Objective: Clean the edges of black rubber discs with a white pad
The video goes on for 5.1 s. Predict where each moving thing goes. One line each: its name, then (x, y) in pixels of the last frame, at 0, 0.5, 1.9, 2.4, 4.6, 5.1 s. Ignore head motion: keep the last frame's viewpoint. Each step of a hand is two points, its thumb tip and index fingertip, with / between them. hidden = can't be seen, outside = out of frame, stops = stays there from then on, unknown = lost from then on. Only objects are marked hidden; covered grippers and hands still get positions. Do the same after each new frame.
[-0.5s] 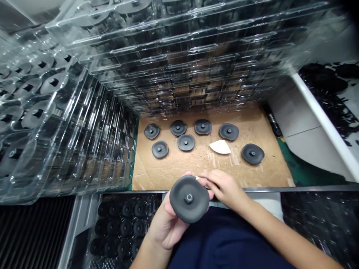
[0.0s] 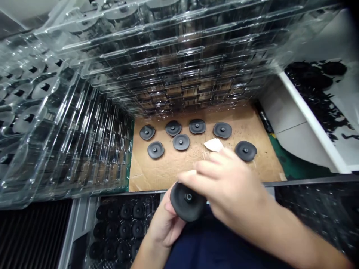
black rubber disc: (188, 199) (184, 193) (185, 197) (175, 197) hidden hidden
white wedge-shaped pad: (186, 175) (175, 177) (187, 183) (189, 172) hidden hidden
left hand: (181, 201)/(192, 185) (176, 203)/(183, 173) (177, 200)/(185, 169) (153, 202)/(176, 178) outside unknown
right hand: (186, 186)/(172, 190) (188, 174)/(170, 177) (204, 186)/(184, 190) (195, 169)/(185, 166) unknown

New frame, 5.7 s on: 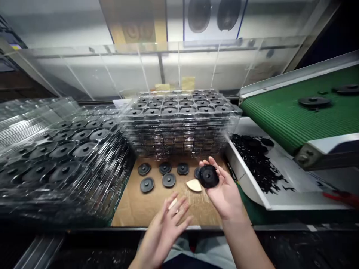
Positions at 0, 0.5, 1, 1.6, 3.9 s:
black rubber disc: (208, 176) (159, 218) (155, 211) (154, 214) (175, 210)
white wedge-shaped pad: (173, 205) hidden hidden (165, 197) (172, 191)
left hand: (167, 201)/(174, 197) (152, 200)/(162, 189) (150, 196)/(163, 197) (147, 204)/(166, 205) (173, 211)/(184, 200)
right hand: (215, 167)/(208, 160) (165, 229)/(171, 195) (160, 217)/(154, 199) (167, 215)/(156, 197) (178, 187)/(170, 188)

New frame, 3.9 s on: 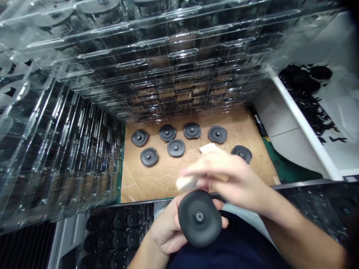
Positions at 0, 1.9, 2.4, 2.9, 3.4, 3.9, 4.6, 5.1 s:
black rubber disc: (200, 218) (186, 214) (192, 208) (182, 202) (177, 193) (177, 198) (177, 205) (179, 212)
white wedge-shaped pad: (187, 183) (198, 185) (192, 186) (182, 179) (205, 170) (169, 209) (199, 187) (165, 198)
left hand: (198, 225)/(209, 193) (165, 222)/(187, 190) (181, 210)/(190, 180) (164, 212)/(178, 176) (163, 203)/(173, 172) unknown
right hand: (199, 180)/(184, 181) (206, 182)/(196, 177) (194, 196)/(174, 197) (191, 185)/(173, 187) (202, 176)/(193, 167) (191, 215)/(170, 206) (205, 185)/(196, 183) (183, 194)/(164, 195)

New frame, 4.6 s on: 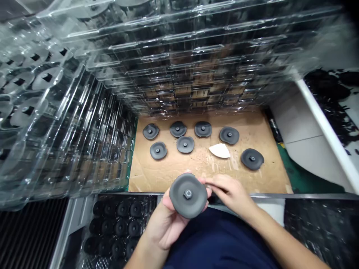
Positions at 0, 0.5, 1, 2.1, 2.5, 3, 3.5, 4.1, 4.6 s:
black rubber disc: (188, 196) (188, 203) (177, 184) (199, 212) (203, 206) (195, 200) (189, 189) (188, 200) (196, 206)
white wedge-shaped pad: (206, 184) (177, 188) (201, 178) (206, 168) (218, 191) (214, 188) (209, 187) (186, 183) (203, 214)
left hand: (171, 198)/(189, 176) (182, 198)/(190, 176) (163, 188)/(172, 166) (178, 201)/(204, 193) (186, 205)/(206, 181) (199, 204)/(193, 174) (184, 194)/(184, 168) (200, 205)/(196, 175) unknown
right hand: (213, 182)/(204, 180) (196, 185)/(176, 183) (201, 179)/(193, 172) (210, 170)/(196, 167) (220, 187)/(210, 181) (226, 196)/(202, 194) (211, 180)/(204, 175) (203, 200)/(184, 188) (209, 223)/(191, 230)

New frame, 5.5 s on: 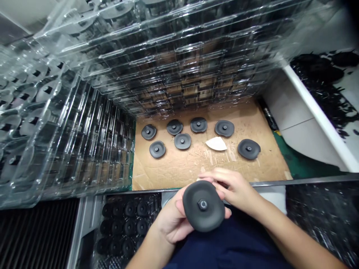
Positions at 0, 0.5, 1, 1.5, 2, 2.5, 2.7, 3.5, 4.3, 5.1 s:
black rubber disc: (204, 205) (207, 211) (195, 200) (197, 194) (191, 178) (199, 199) (197, 199) (192, 201) (188, 183) (189, 178)
white wedge-shaped pad: (206, 179) (200, 198) (219, 203) (231, 179) (174, 175) (182, 182) (206, 164) (172, 183) (201, 161) (215, 161)
left hand: (204, 210)/(217, 190) (206, 203)/(221, 195) (189, 199)/(205, 181) (191, 199)/(202, 173) (195, 193)/(193, 164) (198, 194)/(203, 170) (181, 201)/(201, 178) (187, 195)/(196, 171) (193, 194)/(185, 165) (192, 184)/(183, 159)
right hand: (208, 181)/(198, 180) (226, 193)/(205, 190) (226, 195)/(208, 203) (229, 174)/(219, 166) (193, 194)/(175, 182) (195, 183)/(178, 189) (210, 162)/(198, 159) (198, 182)/(177, 185) (210, 172)/(196, 164) (216, 163)/(207, 151)

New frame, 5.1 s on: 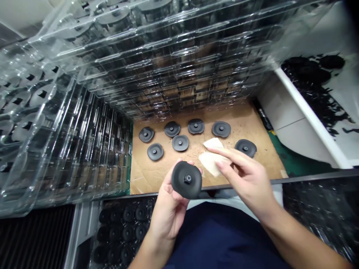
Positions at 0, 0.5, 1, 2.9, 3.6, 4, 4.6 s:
black rubber disc: (187, 180) (186, 185) (197, 205) hidden (181, 182) (173, 187) (172, 184)
white wedge-shaped pad: (212, 162) (173, 186) (182, 194) (153, 206) (200, 165) (163, 172) (189, 168)
left hand: (189, 186)/(180, 161) (191, 191)/(187, 163) (195, 189)/(209, 190) unknown
right hand: (213, 164)/(204, 153) (190, 194)/(173, 185) (190, 202)/(177, 208) (182, 200)/(162, 202) (200, 168)/(189, 158) (176, 186)/(160, 179) (192, 163)/(184, 161)

